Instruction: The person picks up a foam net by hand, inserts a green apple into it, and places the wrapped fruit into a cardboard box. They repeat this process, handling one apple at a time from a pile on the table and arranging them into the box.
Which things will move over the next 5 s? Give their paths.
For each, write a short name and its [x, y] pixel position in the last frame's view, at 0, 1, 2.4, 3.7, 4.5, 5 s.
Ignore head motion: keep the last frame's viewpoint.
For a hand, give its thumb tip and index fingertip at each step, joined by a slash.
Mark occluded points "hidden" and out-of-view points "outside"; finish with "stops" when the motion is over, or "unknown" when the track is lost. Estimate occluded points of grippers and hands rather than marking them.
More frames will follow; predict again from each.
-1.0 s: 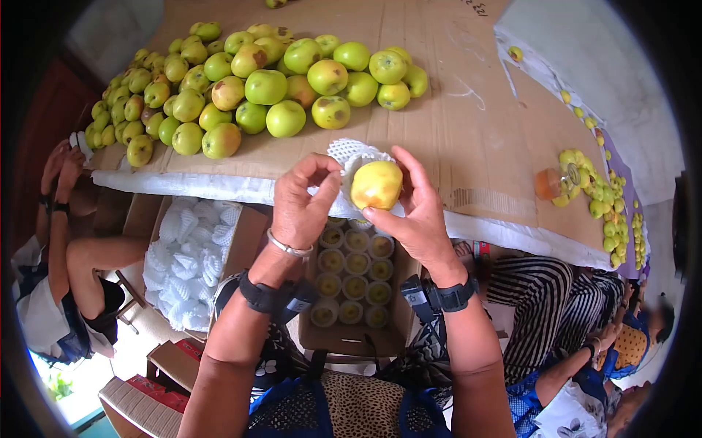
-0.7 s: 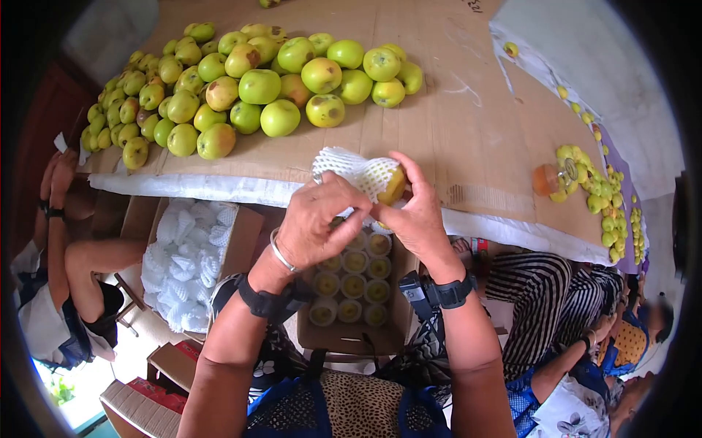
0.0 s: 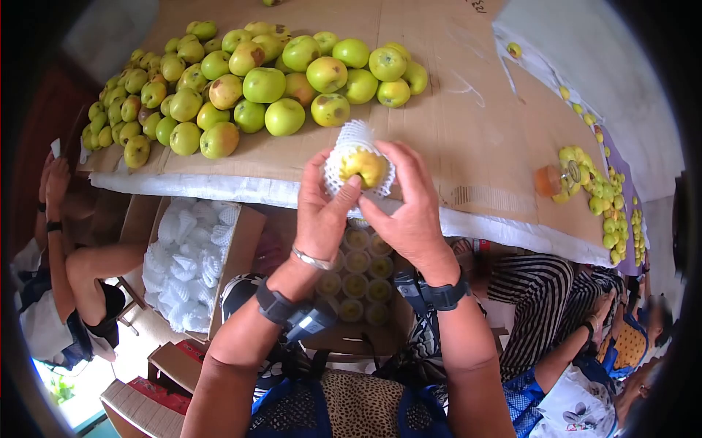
yellow-green apple: [361, 169] [361, 176] [363, 174] [360, 200] [361, 210] [323, 186]
white foam net sleeve: [358, 153] [364, 152] [361, 162] [351, 194] [361, 213] [330, 197]
left hand: [360, 182]/[339, 149] [363, 196]/[350, 140] [344, 194]/[350, 152] [309, 156]/[315, 123] [336, 171]/[357, 167] [284, 159]/[324, 142]
right hand: [367, 193]/[382, 146] [393, 179]/[394, 172] [361, 199]/[391, 153] [350, 211]/[365, 171] [351, 218]/[363, 180] [357, 251]/[386, 175]

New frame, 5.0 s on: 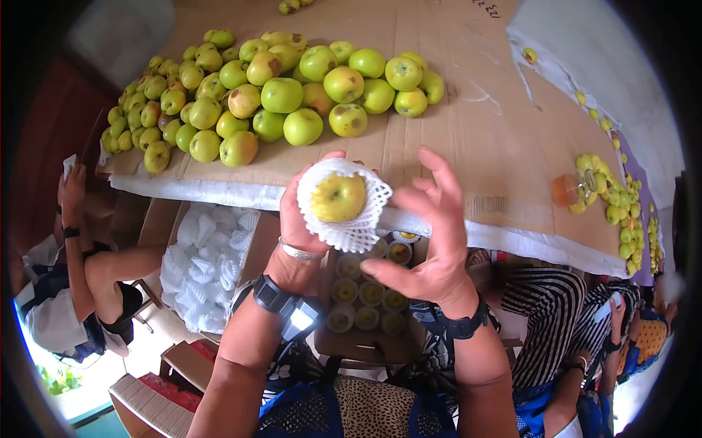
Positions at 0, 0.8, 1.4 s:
yellow-green apple: [339, 197] [367, 219] [356, 205]
white foam net sleeve: [346, 208] [370, 214] [364, 206]
left hand: [300, 170]/[340, 153] [337, 179]/[380, 185] [313, 173]/[347, 168]
right hand: [369, 263]/[397, 190] [359, 246]/[374, 221] [402, 218]/[398, 203]

